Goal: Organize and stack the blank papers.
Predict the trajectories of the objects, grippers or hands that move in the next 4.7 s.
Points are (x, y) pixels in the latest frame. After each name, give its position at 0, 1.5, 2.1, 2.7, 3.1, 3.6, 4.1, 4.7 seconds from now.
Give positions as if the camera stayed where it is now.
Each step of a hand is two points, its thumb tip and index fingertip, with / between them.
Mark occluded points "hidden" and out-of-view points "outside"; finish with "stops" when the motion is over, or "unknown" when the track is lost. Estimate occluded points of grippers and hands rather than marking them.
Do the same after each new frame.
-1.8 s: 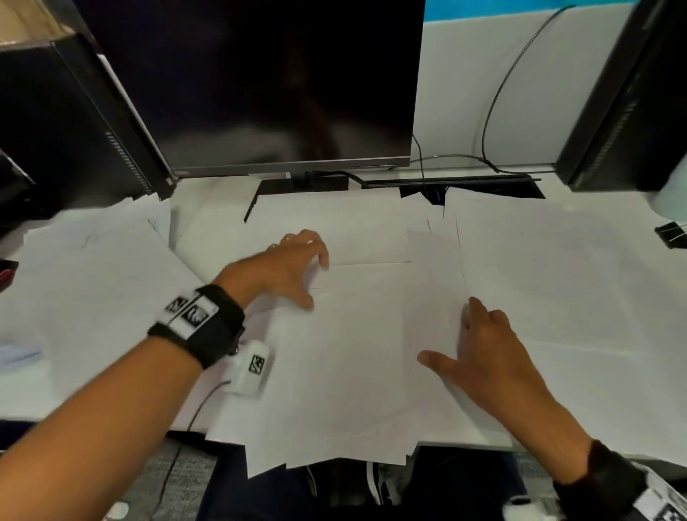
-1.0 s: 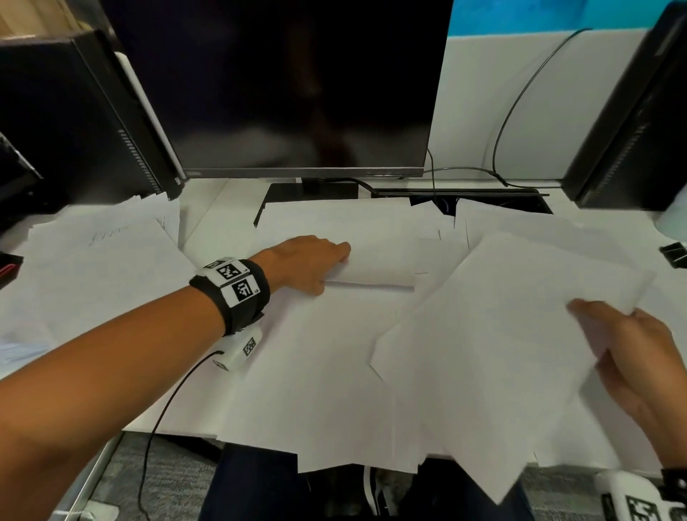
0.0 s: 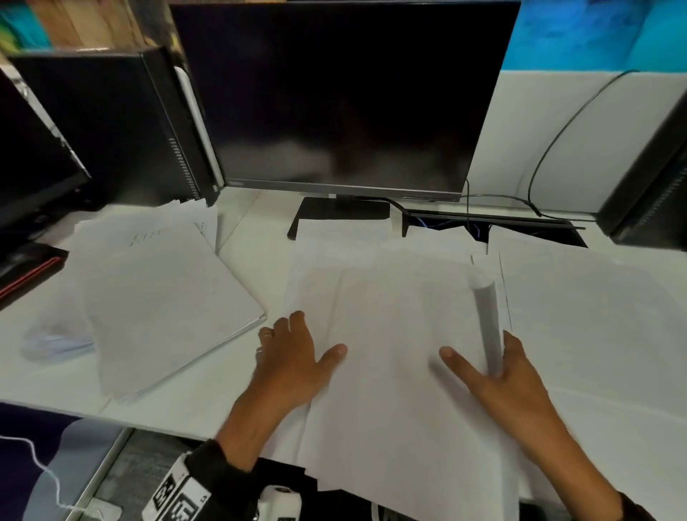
stack of blank white paper: (397, 381) (395, 363) (416, 315) (462, 248) (482, 132) (421, 235) (394, 249) (195, 235)
left hand: (344, 344)/(301, 315) (334, 332)/(337, 311) (376, 297)/(311, 240) (415, 219)/(398, 195) (416, 150)/(374, 91) (386, 184)/(361, 146) (341, 264)/(332, 249) (106, 238)/(68, 221)
right hand: (446, 349)/(481, 329) (438, 328)/(453, 323) (476, 297)/(476, 280) (511, 230)/(530, 206) (513, 159)/(539, 117) (465, 210)/(472, 177) (405, 249)/(415, 223) (246, 259)/(249, 255)

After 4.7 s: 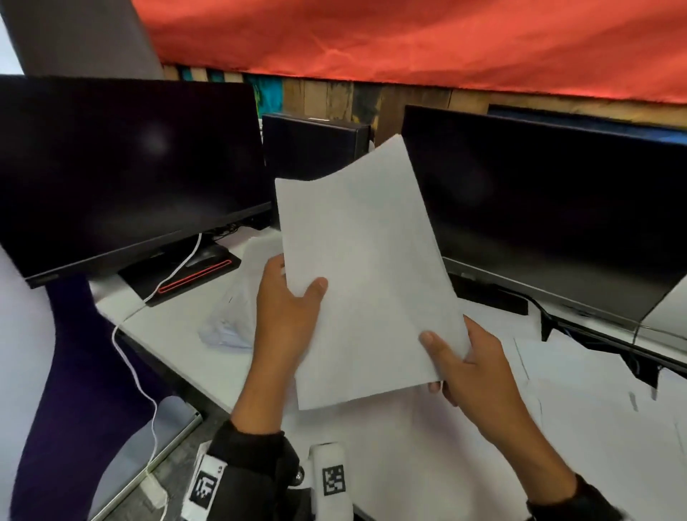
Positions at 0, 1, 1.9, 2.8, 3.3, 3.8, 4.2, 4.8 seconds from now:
stack of blank white paper: (365, 285) (306, 334) stops
bundle of blank white sheets: (601, 430) outside outside outside outside outside outside outside
left hand: (322, 275)/(299, 253) (540, 474)/(515, 421) (582, 479)/(535, 405) (607, 466)/(540, 391) (663, 511)/(601, 439) outside outside (640, 501)/(604, 408)
right hand: (429, 330)/(427, 325) outside outside outside outside outside outside outside

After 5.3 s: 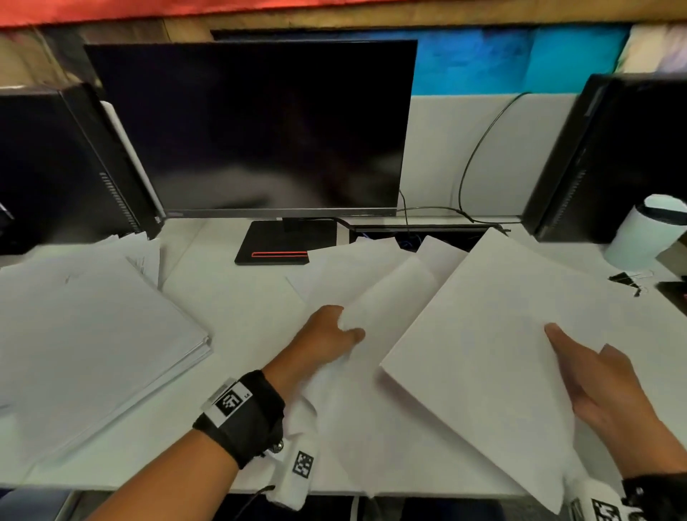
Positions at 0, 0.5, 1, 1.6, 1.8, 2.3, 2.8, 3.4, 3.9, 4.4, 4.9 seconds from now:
bundle of blank white sheets: (488, 349) (416, 342) (405, 344) (400, 344) (411, 346) (422, 357) (414, 361) (422, 372) (417, 372) (428, 369) (447, 365)
left hand: (364, 330)/(356, 321) (361, 293)/(311, 273) (352, 300)/(327, 287) (323, 286)/(324, 280) (329, 286)/(334, 286) (353, 318)/(347, 304) (317, 281)/(318, 272) (359, 345)/(331, 318) (342, 344)/(350, 304) (336, 336)/(317, 309) (370, 358)/(361, 363)
right hand: (546, 326)/(550, 329) (453, 312)/(503, 298) (457, 313)/(491, 291) (473, 312)/(487, 311) (472, 320)/(475, 320) (472, 333)/(508, 314) (480, 346)/(488, 336) (496, 332)/(499, 335) (483, 330)/(488, 328) (511, 330)/(518, 342) (528, 318)/(527, 332)

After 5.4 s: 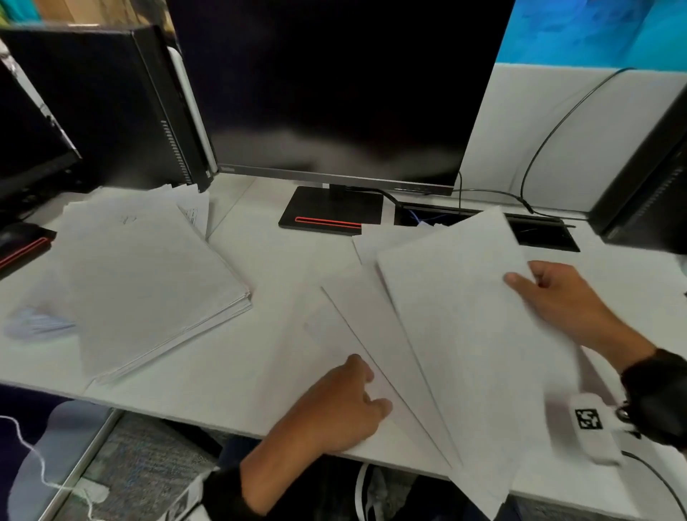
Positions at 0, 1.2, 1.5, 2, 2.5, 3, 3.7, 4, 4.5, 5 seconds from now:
bundle of blank white sheets: (456, 344) (443, 353) (431, 342) (413, 333) (440, 290) (525, 164) (484, 230) (507, 190) (507, 199) (430, 229)
left hand: (391, 394)/(373, 369) (410, 306)/(370, 273) (417, 285)/(371, 258) (397, 280)/(353, 263) (393, 262)/(386, 241) (438, 199)/(418, 163) (444, 206)/(432, 169) (464, 162)/(451, 137) (474, 160)/(462, 132) (378, 262)/(374, 246)
right hand: (507, 275)/(510, 290) (480, 317)/(522, 296) (469, 294)/(505, 284) (436, 312)/(454, 294) (485, 271)/(486, 265) (585, 195)/(606, 173) (532, 216)/(546, 189) (590, 158)/(600, 140) (599, 156)/(618, 132) (459, 267)/(471, 251)

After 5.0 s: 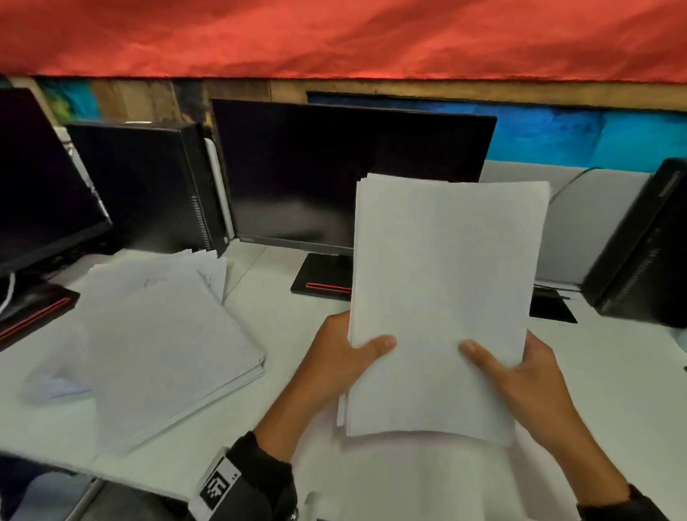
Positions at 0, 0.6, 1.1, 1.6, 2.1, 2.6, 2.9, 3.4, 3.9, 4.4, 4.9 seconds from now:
bundle of blank white sheets: (440, 306) (170, 338) (171, 354) (252, 279) (524, 232) (529, 321) (523, 329) (539, 334) (553, 334) (529, 328) (542, 303)
left hand: (393, 336)/(388, 319) (120, 349)/(107, 340) (137, 374)/(96, 382) (187, 349)/(184, 318) (444, 282)/(435, 268) (497, 307)/(481, 275) (502, 301)/(478, 264) (503, 302)/(421, 237) (501, 312)/(433, 238) (490, 301)/(461, 286) (504, 302)/(470, 280)
right hand: (468, 343)/(478, 327) (222, 321)/(226, 311) (208, 344)/(230, 343) (290, 329)/(295, 295) (550, 253)/(581, 220) (586, 298)/(587, 272) (589, 304)/(589, 270) (592, 330)/(590, 300) (612, 330)/(605, 303) (589, 316)/(587, 305) (580, 312)/(593, 291)

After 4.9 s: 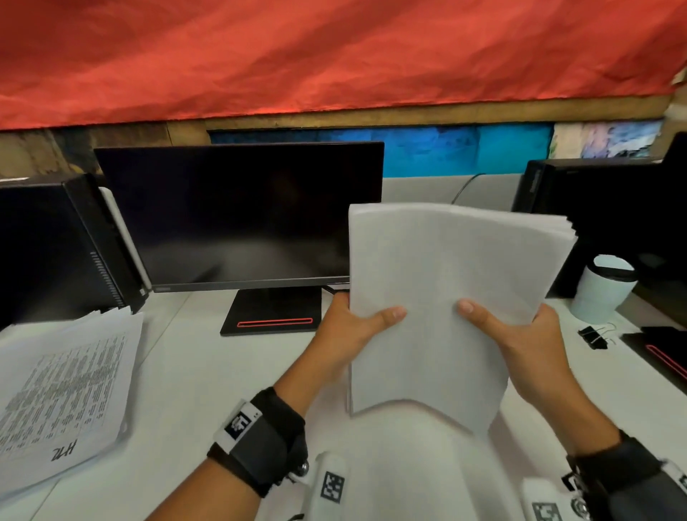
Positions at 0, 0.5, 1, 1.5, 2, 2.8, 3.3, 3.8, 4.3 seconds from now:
bundle of blank white sheets: (440, 306) (438, 334) (443, 336) (447, 327) (443, 334) (442, 402) stops
left hand: (408, 313)/(382, 294) (407, 301)/(391, 273) (405, 311)/(395, 287) (417, 337)/(400, 309) (403, 384)/(387, 356) (406, 392)/(368, 374) (405, 404)/(363, 371) (413, 401)/(366, 375) (409, 393)/(375, 385)
right hand: (468, 309)/(477, 288) (524, 238)/(513, 240) (479, 348)/(474, 335) (472, 353)/(475, 334) (469, 389)/(468, 375) (469, 407)/(481, 390) (483, 404)/(495, 385) (477, 408)/(495, 404) (475, 408)/(495, 417)

